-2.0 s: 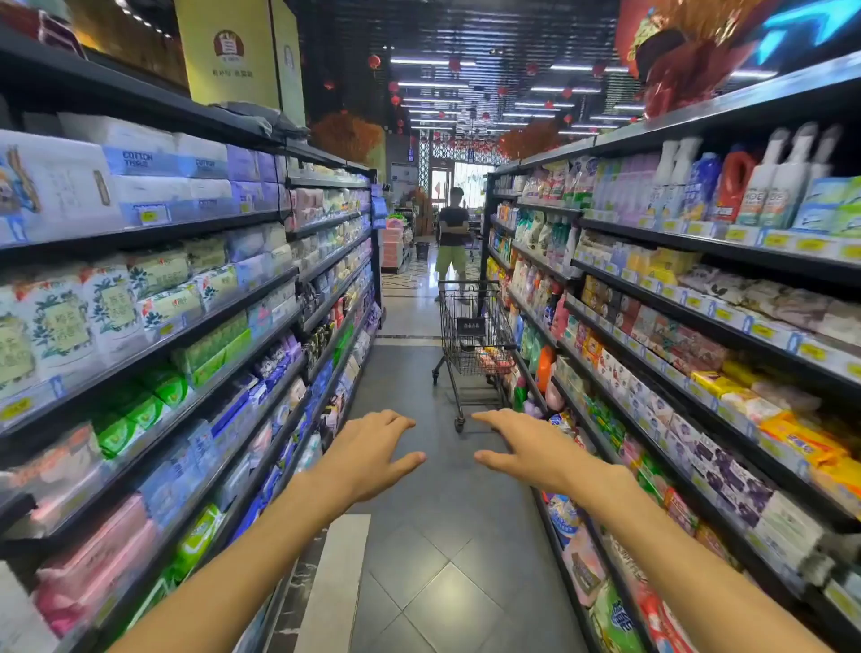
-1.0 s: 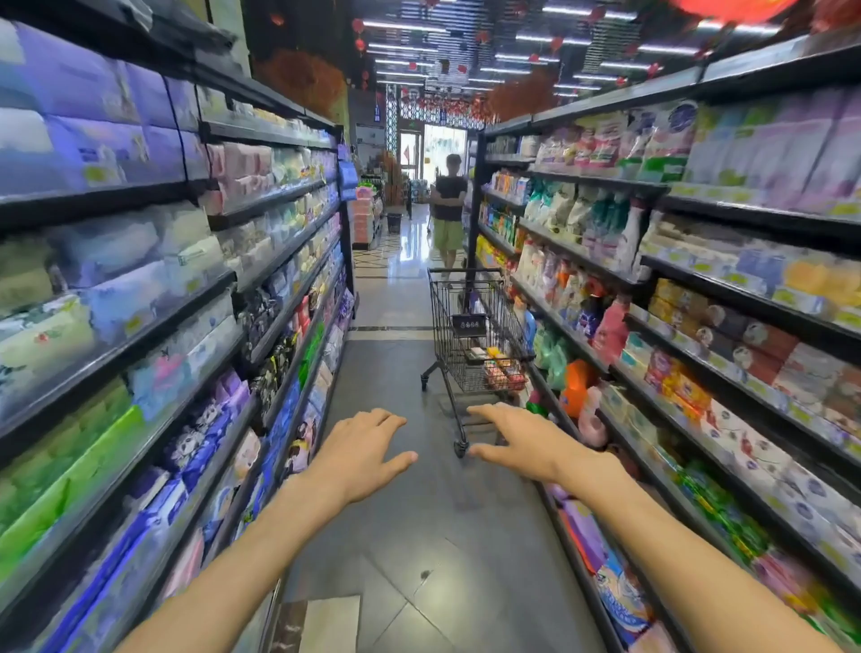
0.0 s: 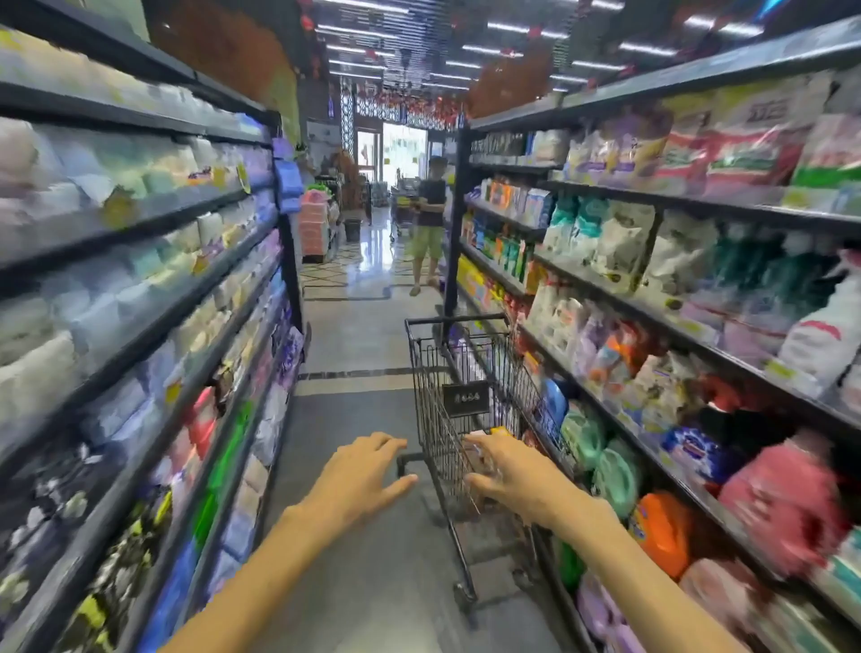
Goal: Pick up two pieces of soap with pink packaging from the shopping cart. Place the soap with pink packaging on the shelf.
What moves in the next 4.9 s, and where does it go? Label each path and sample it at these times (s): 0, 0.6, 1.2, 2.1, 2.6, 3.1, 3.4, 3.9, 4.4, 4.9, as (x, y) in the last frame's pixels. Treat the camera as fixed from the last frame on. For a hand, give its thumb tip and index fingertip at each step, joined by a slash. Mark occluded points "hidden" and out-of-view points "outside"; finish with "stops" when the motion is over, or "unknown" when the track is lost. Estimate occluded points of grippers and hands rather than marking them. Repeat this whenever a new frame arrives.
pink and white soap box: hidden (509, 478) (509, 478) (509, 478) (506, 473) (499, 457) (499, 456) (521, 417) (574, 353) (634, 387)
pink soap box with green trim: hidden (524, 499) (524, 499) (524, 499) (523, 499) (518, 518) (518, 507) (542, 463) (608, 409) (658, 456)
left hand: (420, 473)/(405, 437) (455, 351)/(455, 339) (523, 351)/(532, 348) (499, 464)/(516, 466) (499, 468)/(512, 468) (492, 455)/(503, 452) (491, 453)/(501, 451) (515, 412)/(521, 415) (566, 345)/(579, 348) (617, 375)/(641, 369)
right hand: (465, 475)/(466, 434) (476, 352)/(484, 337) (540, 351)/(557, 345) (517, 462)/(529, 466) (522, 471)/(533, 474) (517, 492)/(538, 498) (530, 485)/(540, 484) (534, 439)/(546, 443) (587, 385)/(604, 384) (610, 407)/(639, 411)

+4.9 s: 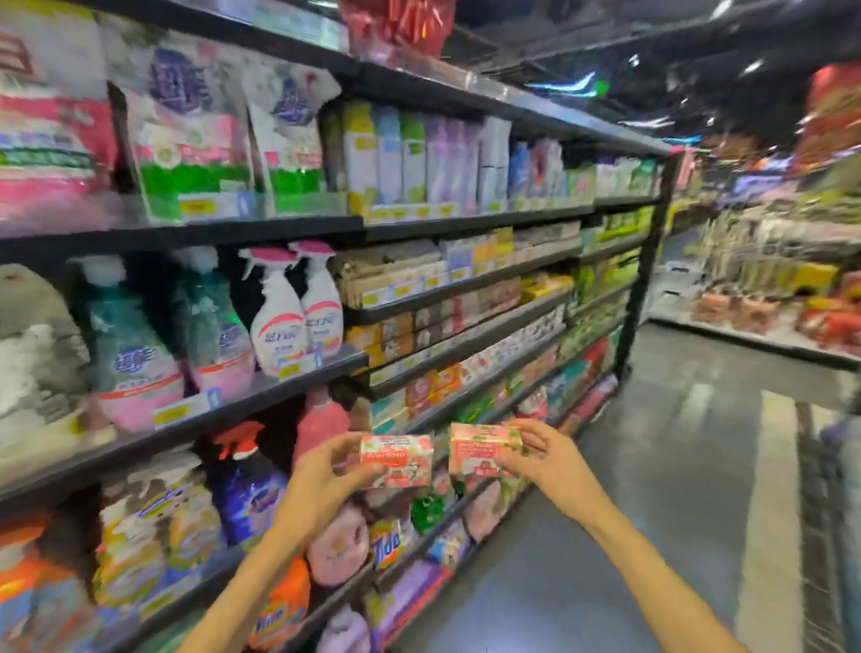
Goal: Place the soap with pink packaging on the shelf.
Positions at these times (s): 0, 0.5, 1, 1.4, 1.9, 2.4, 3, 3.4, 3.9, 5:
pink and white soap box: (397, 460) (615, 381) (672, 316) (652, 291) (582, 277) (530, 285) (513, 296) stops
pink soap box with green trim: (484, 450) (686, 393) (733, 329) (694, 298) (603, 278) (540, 282) (521, 292) (518, 296) (514, 300) (512, 304)
left hand: (381, 476)/(373, 447) (610, 382)/(602, 364) (669, 314)/(663, 302) (648, 290)/(643, 280) (580, 278)/(571, 271) (527, 287)/(516, 280) (512, 297)/(497, 295) (505, 303)/(491, 299) (503, 304)/(491, 302) (510, 300)/(497, 296)
right hand: (499, 461)/(504, 432) (718, 395)/(720, 372) (757, 322)/(758, 309) (713, 294)/(714, 282) (622, 271)/(617, 263) (557, 274)/(551, 267) (537, 282)/(532, 277) (535, 284)/(527, 280) (529, 288)/(521, 283) (526, 297)/(522, 291)

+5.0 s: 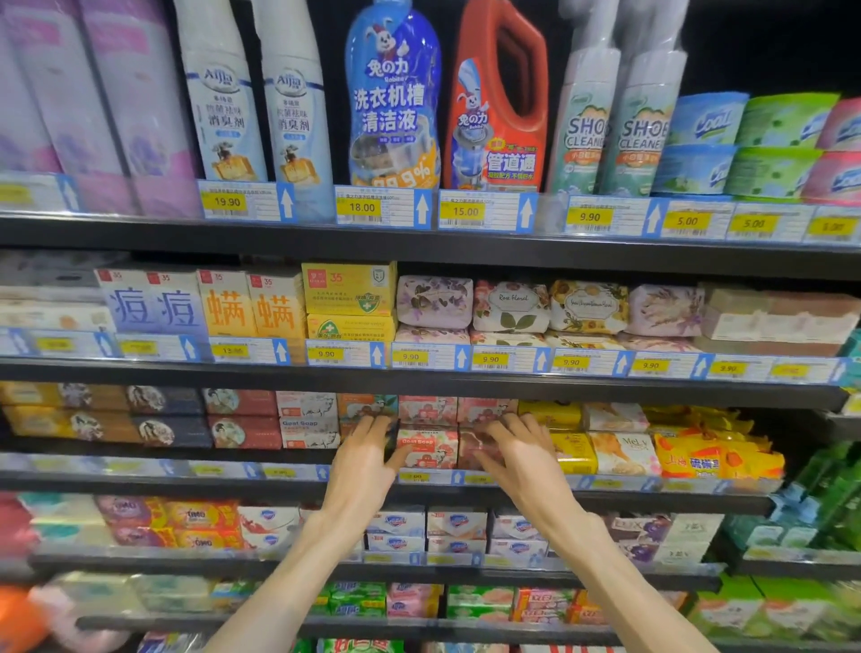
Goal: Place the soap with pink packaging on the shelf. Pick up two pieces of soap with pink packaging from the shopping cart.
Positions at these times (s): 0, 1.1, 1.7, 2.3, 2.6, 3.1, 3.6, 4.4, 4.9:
right hand: (483, 458)/(486, 438) outside unknown

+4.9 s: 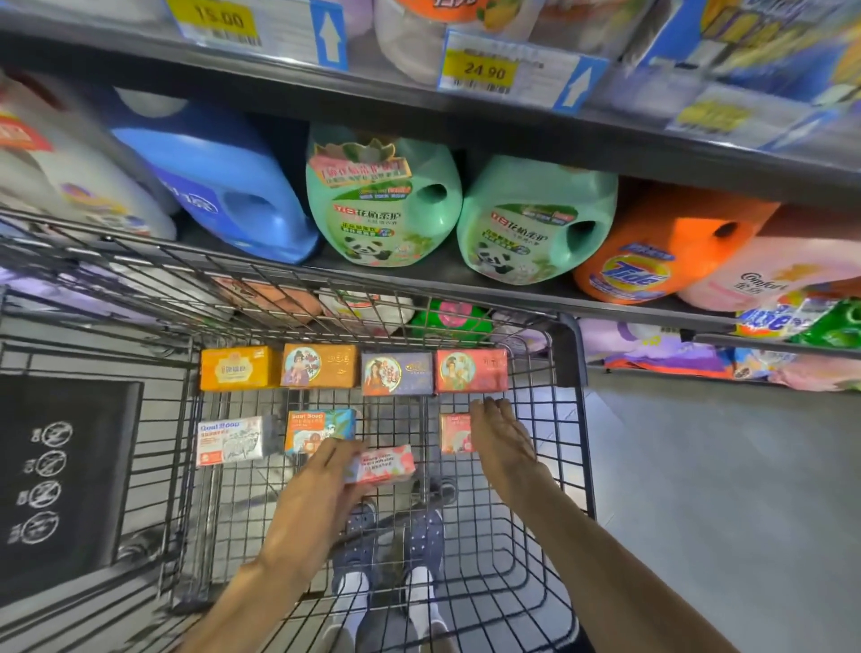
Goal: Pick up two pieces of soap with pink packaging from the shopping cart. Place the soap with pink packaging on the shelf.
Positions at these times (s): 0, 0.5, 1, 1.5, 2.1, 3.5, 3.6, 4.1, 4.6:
pink and white soap box: (381, 466) (362, 465) (422, 432) hidden hidden hidden hidden hidden outside
pink soap box with green trim: (463, 432) (443, 455) (581, 460) hidden hidden hidden hidden hidden hidden
left hand: (370, 490)/(367, 451) (359, 487)/(351, 450) (400, 492)/(398, 425) unknown
right hand: (478, 419)/(488, 402) (461, 436)/(457, 420) (624, 496)/(641, 464) unknown

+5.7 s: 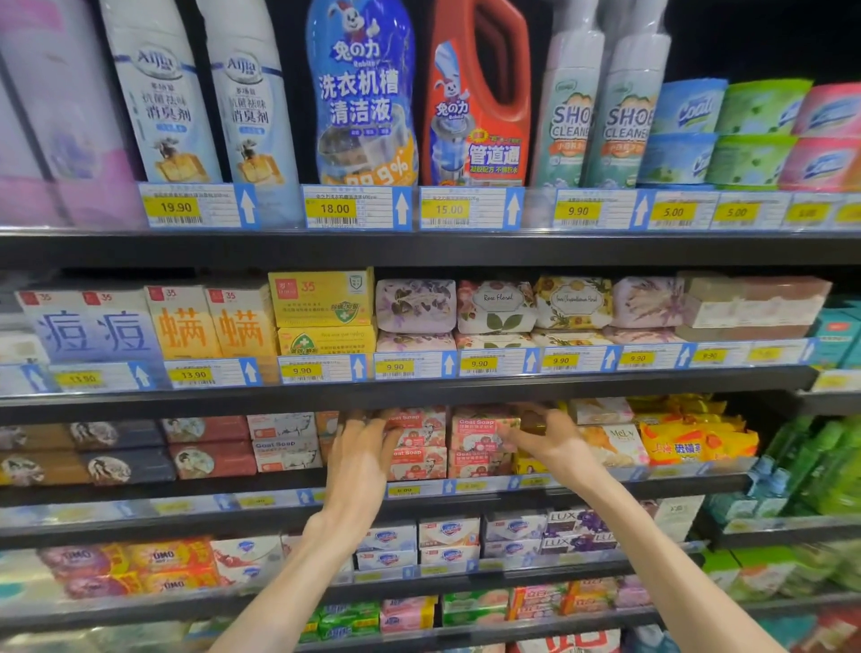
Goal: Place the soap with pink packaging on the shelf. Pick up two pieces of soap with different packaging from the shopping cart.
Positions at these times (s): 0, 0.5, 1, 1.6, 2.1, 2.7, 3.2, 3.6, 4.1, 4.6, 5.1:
left hand: (393, 434)/(388, 429) (394, 434)/(387, 427) (392, 440)/(384, 424) (298, 554)/(290, 517) outside unknown
right hand: (496, 427)/(511, 410) (497, 423)/(511, 409) (495, 427)/(506, 410) (400, 529)/(393, 486) outside unknown

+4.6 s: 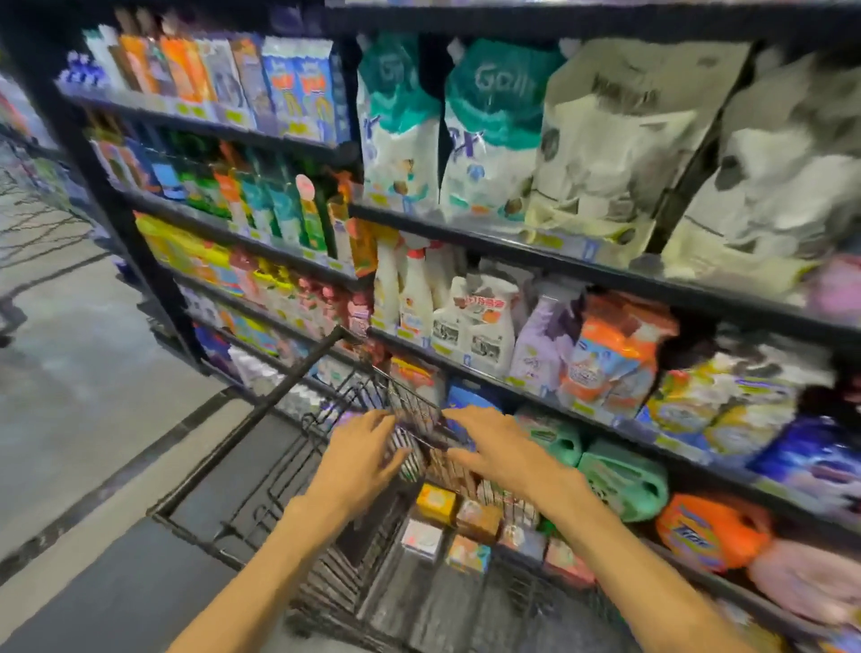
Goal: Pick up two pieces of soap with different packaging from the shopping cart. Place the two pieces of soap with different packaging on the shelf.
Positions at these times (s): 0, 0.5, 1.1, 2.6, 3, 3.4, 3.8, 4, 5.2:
white Goat Soap box: (422, 537) (422, 537) (422, 537) (422, 532) (421, 527) (460, 487) (609, 473) (798, 533) hidden
orange and teal soap box: (470, 553) (470, 553) (470, 553) (468, 552) (466, 550) (516, 519) (698, 552) outside hidden
left hand: (410, 448)/(400, 419) (438, 472)/(437, 455) (417, 540)/(412, 510) (417, 538)/(411, 523) (414, 533)/(412, 521) (449, 488)/(446, 476) (585, 472)/(593, 447) (771, 526)/(775, 492) unknown
right hand: (446, 454)/(441, 416) (480, 471)/(485, 446) (461, 549)/(465, 533) (468, 552)/(477, 554) (473, 556)/(484, 550) (525, 539)/(538, 525) (706, 586)/(745, 575) outside unknown

